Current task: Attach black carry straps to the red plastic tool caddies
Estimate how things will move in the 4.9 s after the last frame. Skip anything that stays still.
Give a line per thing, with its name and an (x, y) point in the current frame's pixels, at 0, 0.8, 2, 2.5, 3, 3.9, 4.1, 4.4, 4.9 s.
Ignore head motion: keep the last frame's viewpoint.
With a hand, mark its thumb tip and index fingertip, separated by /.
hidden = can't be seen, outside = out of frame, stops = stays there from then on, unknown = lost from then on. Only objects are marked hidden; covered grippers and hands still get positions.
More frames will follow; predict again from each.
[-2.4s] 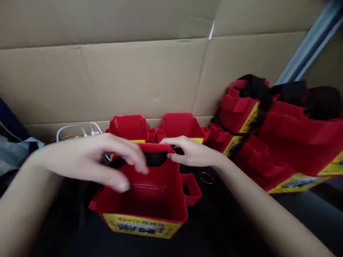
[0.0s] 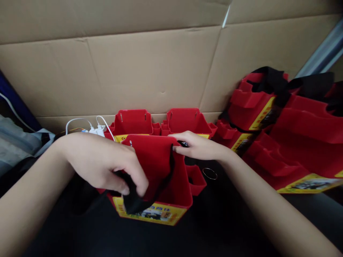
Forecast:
red plastic tool caddy: (154, 180) (151, 177) (154, 189) (154, 187) (153, 186) (151, 188) (150, 188) (148, 191) (148, 191)
black carry strap with metal ring: (140, 201) (145, 191) (145, 200) (149, 198) (159, 197) (154, 174) (154, 171) (157, 164) (153, 136)
left hand: (125, 186)/(131, 209) (105, 148)/(116, 154) (133, 143)/(132, 145) (132, 150)/(131, 149) (137, 149)/(124, 155) (131, 147)/(123, 154) (134, 146)/(120, 155) (132, 149)/(115, 159) (150, 122)/(141, 111)
right hand: (172, 147)/(164, 147) (175, 190)/(152, 165) (159, 130)/(149, 139) (162, 127)/(158, 129) (145, 139)/(140, 142) (175, 123)/(171, 121) (152, 136)/(141, 133) (180, 116)/(174, 116) (176, 108)/(168, 106)

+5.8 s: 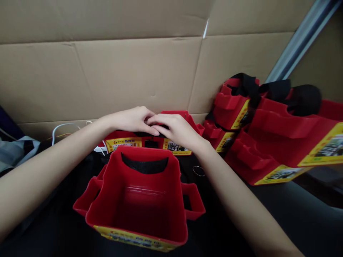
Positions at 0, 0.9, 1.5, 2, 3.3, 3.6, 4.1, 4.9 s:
black carry strap with metal ring: (146, 163) (148, 165) (143, 165) (148, 170) stops
left hand: (157, 133)/(156, 128) (136, 149)/(144, 137) (137, 122)/(141, 124) (142, 132)/(148, 130) (144, 133)/(144, 126) (146, 136)/(142, 131) (142, 134)/(142, 134) (150, 135)/(150, 134)
right hand: (155, 126)/(149, 125) (195, 167)/(195, 167) (155, 122)/(157, 122) (152, 121)/(148, 120) (144, 127)/(148, 127) (143, 132)/(142, 132) (147, 129)/(147, 129) (150, 125)/(148, 125)

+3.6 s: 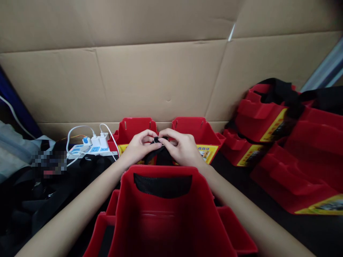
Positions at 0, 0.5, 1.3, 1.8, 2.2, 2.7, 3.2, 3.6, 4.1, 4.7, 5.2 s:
black carry strap with metal ring: (162, 184) (162, 184) (162, 184) (163, 136) (164, 132) (158, 142) (169, 130) (156, 143) (162, 141) (151, 139) (157, 140)
left hand: (162, 144)/(157, 139) (158, 142)/(157, 141) (167, 144)/(167, 142) (156, 144)/(159, 143) (154, 143)/(157, 135) (155, 144)/(160, 136) (151, 147)/(156, 143) (158, 146)/(160, 139) (158, 150)/(163, 145) (156, 148)/(161, 142) (152, 150)/(161, 135)
right hand: (160, 140)/(158, 139) (165, 137)/(164, 137) (168, 132)/(166, 132) (173, 125)/(176, 125) (182, 121)/(183, 115) (163, 134)/(165, 134) (201, 108)/(203, 105) (161, 139)/(162, 140) (165, 144)/(163, 139) (164, 136)/(160, 137) (181, 133)/(181, 130)

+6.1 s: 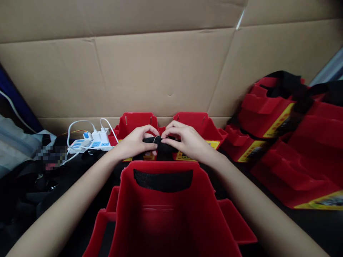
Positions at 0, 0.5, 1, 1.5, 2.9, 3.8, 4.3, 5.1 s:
black carry strap with metal ring: (161, 144) (161, 145) (162, 144) (162, 146) (157, 132) (160, 139) (182, 122) (167, 187)
left hand: (158, 147)/(160, 137) (157, 144)/(160, 138) (160, 141)/(155, 138) (158, 137)/(161, 136) (131, 119)/(133, 120) (163, 147)/(162, 144) (146, 122)/(146, 119) (141, 182)/(150, 196)
right hand: (163, 139)/(163, 140) (163, 140)/(161, 136) (162, 138)/(161, 138) (162, 139)/(163, 139) (168, 139)/(165, 127) (165, 144)/(160, 136) (237, 117)/(227, 108) (194, 164)/(180, 159)

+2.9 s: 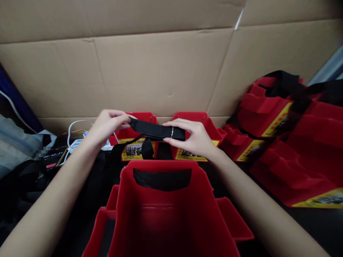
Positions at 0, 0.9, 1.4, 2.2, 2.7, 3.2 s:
red plastic tool caddy: (163, 212) (163, 212) (163, 212) (163, 212) (162, 217) (163, 221)
black carry strap with metal ring: (156, 131) (160, 138) (181, 121) (166, 185) (163, 183) (160, 183)
left hand: (131, 118)/(133, 120) (162, 146)/(162, 144) (145, 122)/(146, 119) (141, 180)/(149, 194) (132, 207)/(145, 221) (139, 144)/(151, 147)
right hand: (167, 138)/(165, 127) (164, 143)/(160, 135) (233, 116)/(224, 107) (193, 163)/(179, 158) (216, 249)/outside (183, 169)/(171, 153)

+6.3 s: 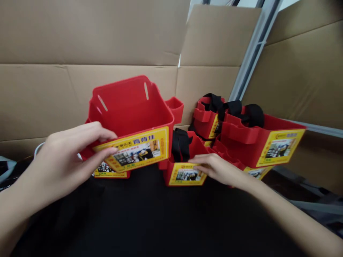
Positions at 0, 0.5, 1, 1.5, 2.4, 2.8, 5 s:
red plastic tool caddy: (188, 163) (174, 148) (169, 143) stops
black carry strap with metal ring: (181, 143) (169, 135) (164, 132) stops
red plastic tool caddy: (131, 125) (140, 205) (140, 192) (139, 172) (141, 167) stops
left hand: (113, 148)/(115, 142) (107, 231)/(124, 222) (115, 212)/(126, 207) (119, 190)/(119, 173) (133, 247)/(146, 230) (133, 241)/(146, 228) (96, 134)/(91, 148)
right hand: (197, 164)/(189, 167) (181, 154)/(175, 154) (177, 146)/(172, 144) (164, 178)/(159, 160) (151, 231)/(134, 212) (152, 229)/(134, 211) (173, 102)/(177, 108)

